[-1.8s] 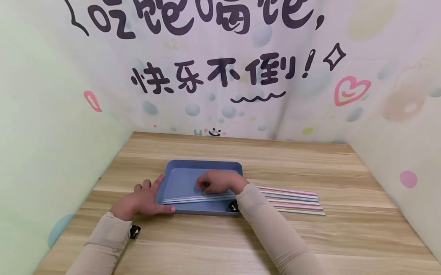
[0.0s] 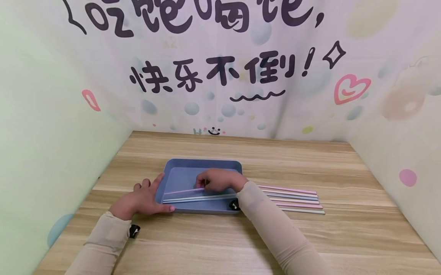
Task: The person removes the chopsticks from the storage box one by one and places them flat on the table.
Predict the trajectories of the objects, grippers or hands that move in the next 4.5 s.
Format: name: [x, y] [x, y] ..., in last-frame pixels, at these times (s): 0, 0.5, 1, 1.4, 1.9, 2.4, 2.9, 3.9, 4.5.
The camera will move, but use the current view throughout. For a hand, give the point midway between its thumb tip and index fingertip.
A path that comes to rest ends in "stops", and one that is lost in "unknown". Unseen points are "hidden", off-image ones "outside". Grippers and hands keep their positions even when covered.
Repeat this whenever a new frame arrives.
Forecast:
purple chopstick: [201, 189] [201, 180] [218, 176] [236, 177] [264, 178] [279, 182] [279, 184] stops
right hand: [202, 189] [202, 180] [219, 176] [235, 177] [263, 178] [279, 183] [278, 184] [276, 185] [264, 177]

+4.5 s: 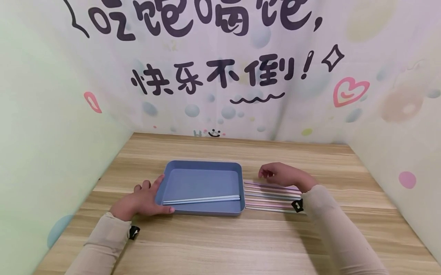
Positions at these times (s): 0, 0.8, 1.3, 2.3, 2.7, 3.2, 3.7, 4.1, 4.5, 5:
pale green chopstick: [201, 199] [201, 199] [201, 199] [201, 199] [201, 199] [202, 196] [201, 191] [201, 185] [207, 180] [226, 175]
right hand: [263, 179] [227, 174] [214, 177] [202, 194] [202, 197] [202, 196] [203, 191] [203, 184] [209, 178] [227, 175]

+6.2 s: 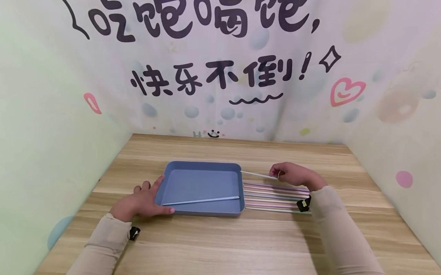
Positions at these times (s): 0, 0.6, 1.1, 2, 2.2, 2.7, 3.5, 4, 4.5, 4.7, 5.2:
right hand: [275, 178] [277, 182] [278, 182] [272, 178] [265, 175] [240, 173] [215, 178] [205, 186] [201, 197] stops

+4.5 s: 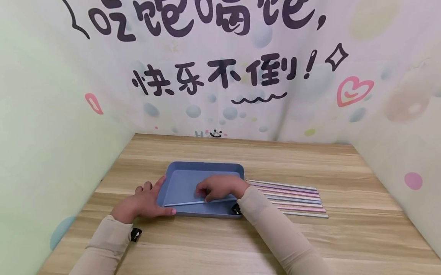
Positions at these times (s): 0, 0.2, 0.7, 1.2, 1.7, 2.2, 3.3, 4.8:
light blue chopstick: [203, 202] [202, 202] [203, 199] [203, 199] [202, 195] [203, 188] [238, 173] [280, 181]
right hand: [202, 199] [202, 202] [203, 199] [203, 198] [202, 194] [203, 187] [238, 174] [277, 180]

